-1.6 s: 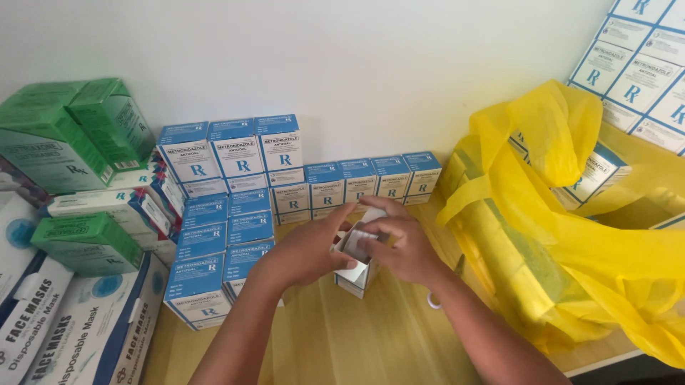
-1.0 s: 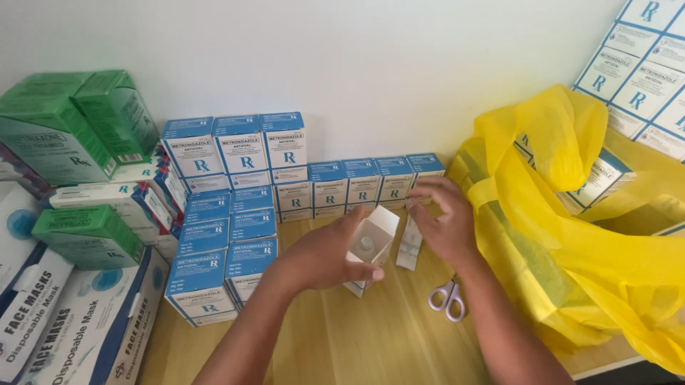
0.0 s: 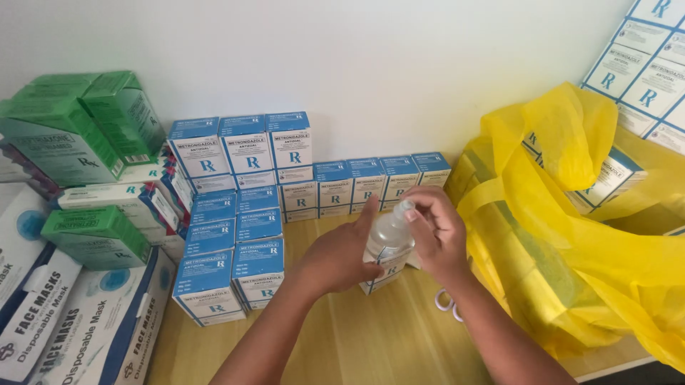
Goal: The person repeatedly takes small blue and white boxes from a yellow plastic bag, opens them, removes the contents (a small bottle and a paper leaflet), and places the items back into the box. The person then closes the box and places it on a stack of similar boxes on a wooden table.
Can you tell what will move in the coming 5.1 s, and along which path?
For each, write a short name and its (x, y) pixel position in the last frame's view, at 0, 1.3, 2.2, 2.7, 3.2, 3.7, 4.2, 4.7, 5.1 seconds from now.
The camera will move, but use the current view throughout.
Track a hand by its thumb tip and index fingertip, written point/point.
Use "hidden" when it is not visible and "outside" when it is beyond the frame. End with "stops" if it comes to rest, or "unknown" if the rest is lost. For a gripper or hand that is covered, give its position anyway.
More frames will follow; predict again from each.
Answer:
blue and white medicine box: (383, 272) (379, 274) (379, 274) (379, 274) (381, 262) (379, 266) (381, 254) stops
small clear bottle: (390, 234) (409, 221) (399, 214) (401, 213) (390, 215) (384, 234) (379, 240) stops
folded paper leaflet: hidden (417, 256) (417, 256) (417, 256) (417, 256) (417, 256) (417, 244) (434, 198) (417, 209)
left hand: (380, 276)/(369, 194) (407, 261)/(397, 200) (357, 192)/(392, 201) (365, 194)/(385, 193) (379, 263)/(361, 184) (378, 271)/(363, 191) (383, 260)/(367, 194) (398, 240)/(403, 205) (391, 224)/(393, 209)
right hand: (408, 213)/(406, 204) (450, 189)/(438, 192) (438, 203)/(434, 178) (439, 200)/(433, 180) (416, 213)/(434, 197) (390, 230)/(404, 215) (419, 207)/(421, 198) (442, 196)/(454, 173) (428, 221)/(425, 182)

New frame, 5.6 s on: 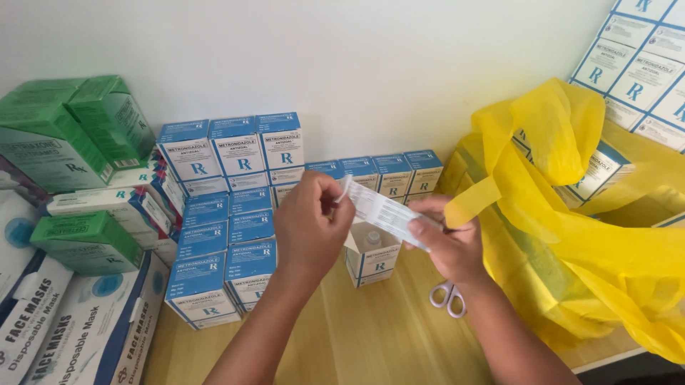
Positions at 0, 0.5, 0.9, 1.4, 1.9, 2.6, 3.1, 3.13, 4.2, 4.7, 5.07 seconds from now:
blue and white medicine box: (372, 255) (372, 255) (372, 255) (372, 255) (372, 255) (372, 255) (371, 253) (371, 253) (373, 261) (377, 258) (363, 184)
folded paper leaflet: (385, 212) (380, 222) (388, 233) (376, 227) (375, 234) (372, 231) hidden hidden hidden hidden hidden
left hand: (347, 195)/(335, 195) (318, 193)/(339, 206) (362, 212)/(372, 214) (369, 231)/(367, 226) (370, 247)/(365, 237) (345, 214)/(346, 190) (369, 238)/(337, 181) (369, 238)/(334, 180) (369, 249)/(362, 246) (367, 248)/(366, 246) (412, 311)/(401, 259)
right hand: (418, 228)/(416, 208) (430, 228)/(416, 217) (437, 220)/(431, 214) (390, 232)/(388, 226) (379, 243)/(380, 226) (407, 213)/(410, 184) (384, 240)/(395, 185) (384, 240)/(397, 182) (382, 245)/(380, 239) (388, 274)/(376, 235) (380, 195)/(384, 168)

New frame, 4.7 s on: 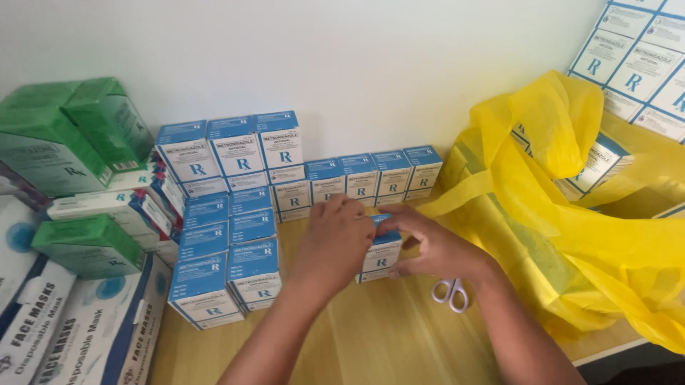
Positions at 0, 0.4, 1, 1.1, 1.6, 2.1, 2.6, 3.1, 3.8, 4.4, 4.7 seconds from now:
blue and white medicine box: (378, 251) (363, 179) (323, 137) (323, 137) (316, 137) stops
blue and white medicine box: hidden hidden hidden hidden hidden hidden outside outside (541, 172) (373, 230) (369, 241)
left hand: (368, 242)/(366, 240) (413, 303)/(402, 252) (379, 280)/(367, 240) (378, 280)/(365, 241) (373, 280)/(361, 233) (364, 273)/(358, 214) (616, 209)/(626, 197) outside (530, 201)/(523, 141) (357, 230)/(359, 206) (357, 245)/(355, 219)
right hand: (389, 267)/(376, 230) (380, 190)/(383, 163) (336, 148)/(327, 117) (334, 155)/(325, 115) (321, 186)/(326, 117) (349, 199)/(358, 134) (630, 230)/(650, 212) (684, 253)/outside (573, 230)/(623, 197) (373, 252)/(371, 195) (373, 265)/(362, 209)

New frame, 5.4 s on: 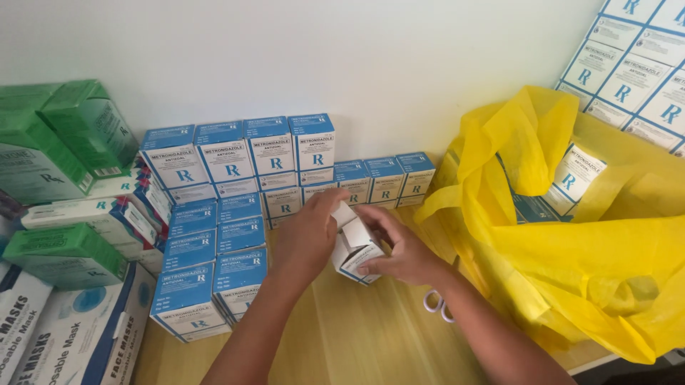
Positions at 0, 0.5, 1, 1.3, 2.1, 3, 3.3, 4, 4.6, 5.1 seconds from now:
blue and white medicine box: (356, 248) (366, 259) (370, 270) (372, 262) (377, 257) (359, 274) (350, 267) (347, 274) (308, 293) (308, 293)
small clear bottle: hidden hidden hidden hidden (376, 245) (361, 235) (355, 232) (354, 231) (359, 228) (364, 227)
folded paper leaflet: hidden (373, 237) (370, 239) (369, 240) (421, 220) hidden hidden hidden hidden hidden
left hand: (330, 219)/(342, 192) (324, 211)/(327, 196) (363, 266)/(359, 250) (343, 256)/(341, 243) (370, 243)/(368, 230) (362, 251)/(358, 236) (363, 234)/(354, 221) (354, 208)/(346, 194) (332, 191)/(340, 175) (338, 197)/(344, 170)
right hand: (359, 270)/(360, 209) (381, 221)/(371, 218) (381, 233)/(380, 232) (379, 244)/(373, 227) (423, 205)/(421, 201) (366, 244)/(365, 222) (363, 253)/(367, 216) (360, 268)/(378, 198) (371, 270)/(376, 209) (383, 269)/(381, 210)

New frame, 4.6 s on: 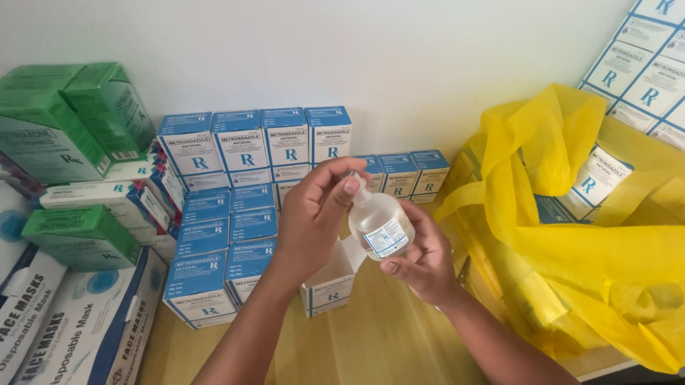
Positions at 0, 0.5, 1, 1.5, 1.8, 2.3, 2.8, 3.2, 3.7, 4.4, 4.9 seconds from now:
blue and white medicine box: (329, 284) (329, 284) (329, 284) (329, 284) (329, 284) (329, 284) (365, 287) stops
small clear bottle: (378, 220) (383, 220) (386, 216) (389, 211) (378, 218) (417, 209) (376, 245) (372, 257) (367, 265) stops
folded paper leaflet: hidden hidden hidden hidden hidden (412, 261) (415, 263) (418, 265) (420, 267) (436, 254) (418, 227)
left hand: (354, 181)/(362, 165) (360, 187)/(366, 161) (354, 186)/(365, 158) (353, 185)/(361, 156) (366, 192)/(355, 175) (322, 244)/(318, 206) (345, 245)/(349, 247) (347, 241)/(348, 251) (356, 240)/(347, 244) (398, 232)/(390, 218) (377, 229)/(385, 221)
right hand: (389, 263)/(395, 203) (401, 263)/(399, 203) (385, 258)/(413, 204) (394, 237)/(408, 227) (377, 256)/(398, 205) (404, 229)/(444, 172) (379, 270)/(405, 201) (380, 271)/(364, 239) (404, 265)/(397, 231) (433, 223)/(423, 221) (428, 245)/(418, 211)

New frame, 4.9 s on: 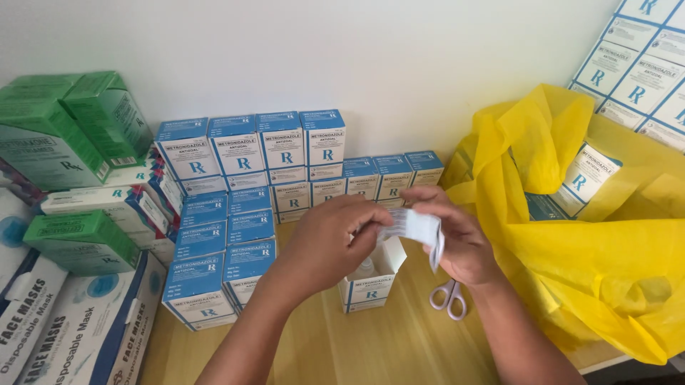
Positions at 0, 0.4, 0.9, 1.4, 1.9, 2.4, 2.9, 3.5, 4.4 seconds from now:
blue and white medicine box: (369, 281) (369, 281) (369, 281) (369, 281) (366, 282) (365, 278) (369, 282) (368, 282) (384, 234)
folded paper leaflet: (417, 228) (372, 260) (368, 266) (370, 268) (377, 273) hidden hidden hidden hidden
left hand: (377, 230)/(384, 222) (346, 253)/(377, 249) (353, 267)/(352, 266) (356, 278)/(358, 271) (357, 256)/(368, 234) (368, 251)/(345, 176) (372, 283)/(372, 258) (366, 279)/(368, 261) (361, 249)/(356, 204)
right hand: (427, 245)/(417, 211) (389, 261)/(391, 252) (385, 263)/(381, 257) (381, 279)/(385, 272) (417, 231)/(403, 220) (378, 278)/(388, 203) (389, 265)/(377, 246) (387, 266)/(379, 256) (391, 253)/(397, 219)

